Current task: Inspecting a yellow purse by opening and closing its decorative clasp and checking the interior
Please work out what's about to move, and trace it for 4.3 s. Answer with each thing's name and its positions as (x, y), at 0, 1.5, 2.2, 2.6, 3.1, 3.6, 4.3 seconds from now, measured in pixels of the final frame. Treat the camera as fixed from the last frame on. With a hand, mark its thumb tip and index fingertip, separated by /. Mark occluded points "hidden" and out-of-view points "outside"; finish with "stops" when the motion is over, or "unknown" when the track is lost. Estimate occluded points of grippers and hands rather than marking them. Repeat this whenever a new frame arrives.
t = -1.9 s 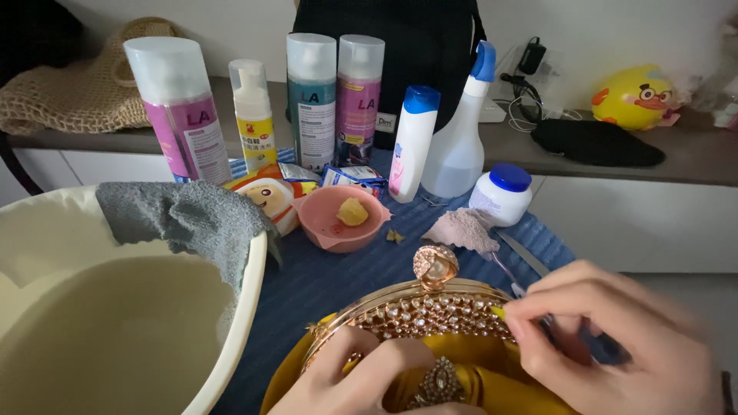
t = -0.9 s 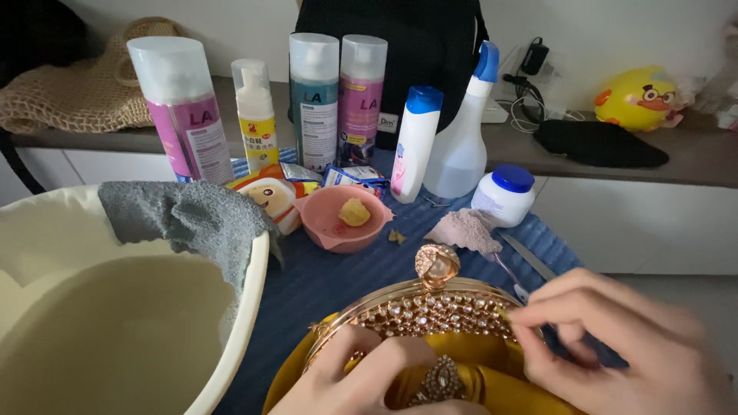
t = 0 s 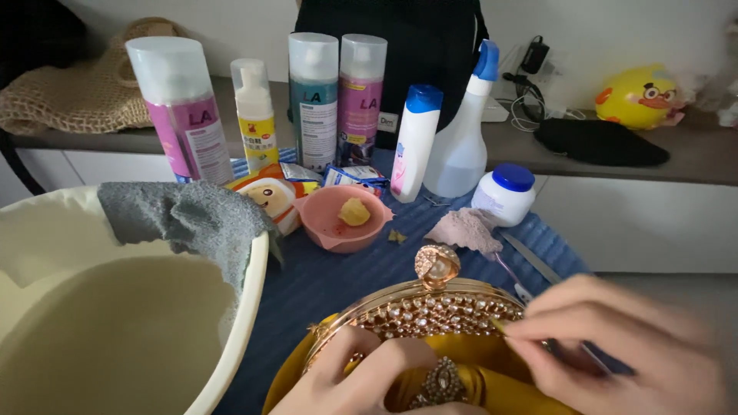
small yellow cleaning piece: (498, 325) (510, 338) (528, 329) (524, 329) (513, 334) hidden hidden
left hand: (428, 396)/(484, 405) outside (458, 403)/outside (466, 410)/outside (454, 403)/outside (459, 403)/(468, 403) (458, 395)/(476, 406)
right hand: (512, 330)/(508, 334) (520, 352)/(517, 342) (539, 340)/(540, 344) (543, 339)/(543, 346) (526, 353)/(522, 347) (546, 359)/(541, 358) (558, 360)/(554, 365)

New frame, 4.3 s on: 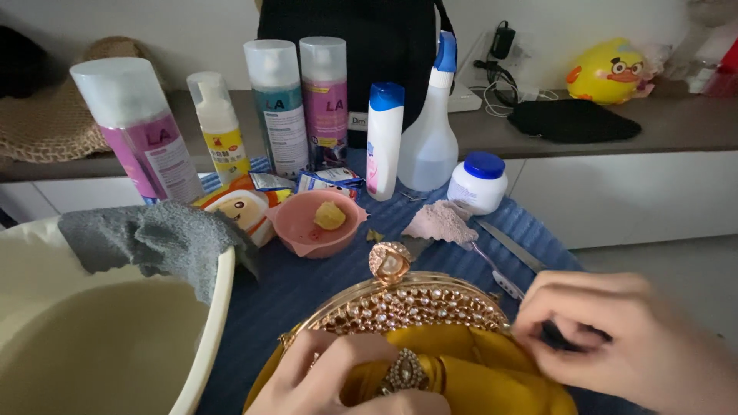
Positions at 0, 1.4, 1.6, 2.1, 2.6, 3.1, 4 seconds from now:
yellow jeweled purse: (404, 372) (406, 375) (412, 374) (434, 389) (414, 380) outside (395, 414)
small yellow cleaning piece: hidden (524, 309) (522, 308) (537, 327) (554, 350) (578, 381) (551, 342)
left hand: (428, 389)/(445, 398) (445, 406)/(462, 403) outside/(487, 400) (421, 341)/(468, 322) (465, 305)/(519, 304) outside outside
right hand: (531, 341)/(527, 347) (544, 309)/(498, 284) (539, 303)/(519, 314) (550, 297)/(546, 323) (622, 380)/(583, 373) (600, 373)/(561, 372) (559, 362)/(548, 342)

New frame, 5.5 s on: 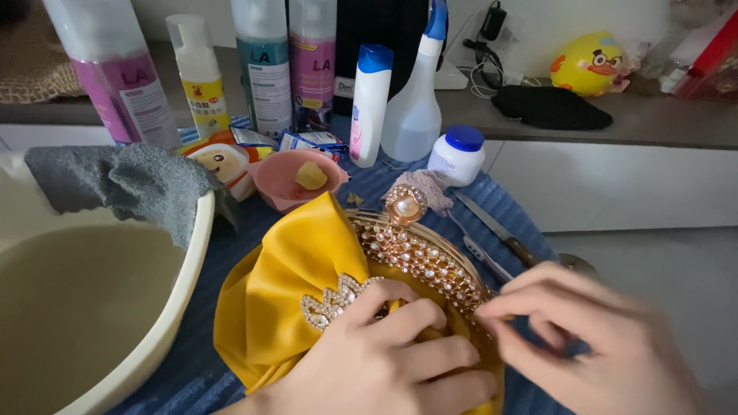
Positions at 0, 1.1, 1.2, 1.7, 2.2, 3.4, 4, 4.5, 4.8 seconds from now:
small yellow cleaning piece: (476, 315) hidden hidden hidden (479, 317) (490, 329) stops
left hand: (482, 374)/(495, 375) (480, 369)/(493, 373) (478, 363)/(491, 372) (470, 362)/(487, 370) (469, 362)/(484, 367) (467, 364)/(485, 369) (469, 370)/(484, 369) stops
right hand: (500, 325)/(492, 327) (495, 324)/(495, 330) (491, 331)/(489, 331) (497, 325)/(499, 330) (497, 324)/(495, 326) (494, 327)/(501, 336) (491, 330)/(503, 342) (496, 334)/(509, 343) (505, 348)/(508, 354)

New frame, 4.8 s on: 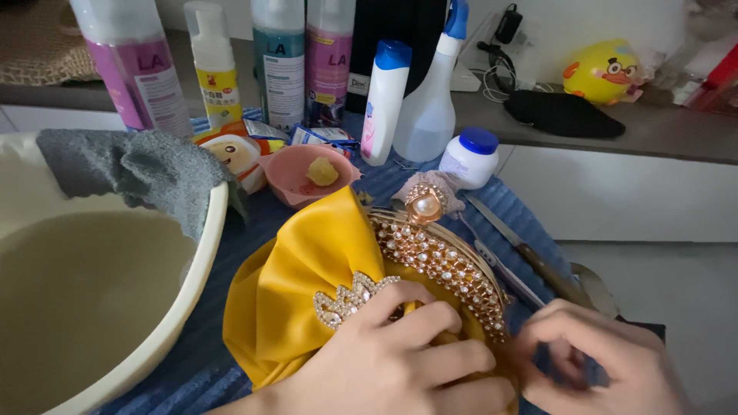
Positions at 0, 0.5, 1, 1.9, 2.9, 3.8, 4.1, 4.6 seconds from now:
yellow jeweled purse: (371, 304) (371, 306) (373, 316) (373, 318) (380, 337) (385, 361) (380, 357) (374, 341)
small yellow cleaning piece: (511, 339) (513, 338) (494, 323) (468, 181) (500, 158) (430, 296) (418, 296) (414, 274)
left hand: (487, 382)/(504, 382) (495, 391)/(512, 383) (488, 409)/(510, 387) (456, 365)/(425, 317) (433, 317)/(351, 237) (424, 324)/(355, 264) (417, 321)/(354, 256) (408, 307)/(352, 242)
right hand: (520, 358)/(524, 364) (523, 341)/(530, 352) (519, 337)/(518, 335) (467, 199)/(462, 185) (490, 175)/(484, 165) (442, 298)/(455, 277) (425, 276)/(437, 265) (429, 271)/(437, 268)

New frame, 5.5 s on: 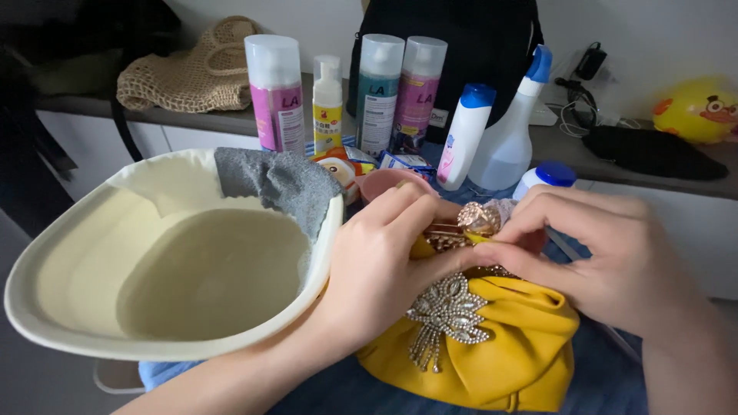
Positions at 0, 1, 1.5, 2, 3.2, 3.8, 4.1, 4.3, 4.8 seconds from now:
yellow jeweled purse: (464, 309) (456, 309) (456, 310) (457, 311) (460, 308) (460, 301) (441, 297) stops
small yellow cleaning piece: (476, 239) (474, 230) (474, 231) (480, 235) (513, 238) (509, 236) (509, 233) (510, 232) (510, 227)
left hand: (485, 256)/(454, 217) (484, 249)/(452, 214) (482, 248)/(455, 217) (489, 253)/(456, 221) (497, 239)/(461, 231) (469, 255)/(458, 228) (481, 246)/(458, 248) (481, 249)/(465, 238) (479, 246)/(460, 233)
right hand: (485, 255)/(506, 253) (475, 246)/(505, 259) (474, 245)/(510, 262) (486, 251)/(509, 262) (509, 248)/(543, 289) (511, 248)/(523, 267) (512, 242)/(538, 277) (504, 246)/(528, 277) (512, 230)/(529, 271)

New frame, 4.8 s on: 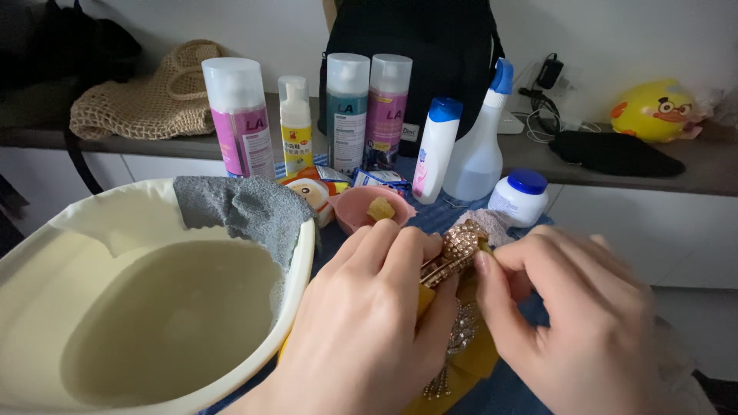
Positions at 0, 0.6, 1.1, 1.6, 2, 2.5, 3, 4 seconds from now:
yellow jeweled purse: (415, 325) (414, 323) (419, 323) (426, 322) (477, 303) (504, 290) (497, 290) (492, 289)
small yellow cleaning piece: (484, 247) (484, 246) (479, 243) (500, 250) (510, 248) (467, 247) (456, 248) (452, 259)
left hand: (453, 270)/(433, 257) (453, 266)/(429, 260) (446, 266)/(426, 257) (459, 270)/(442, 249) (471, 262)/(461, 220) (458, 266)/(443, 213) (451, 265)/(435, 222) (448, 268)/(438, 224)
right hand: (486, 250)/(507, 293) (485, 250)/(511, 291) (483, 245)/(507, 278) (500, 245)/(522, 288) (510, 277)/(512, 251) (469, 273)/(477, 246) (465, 262)/(465, 243) (469, 245)/(466, 245)

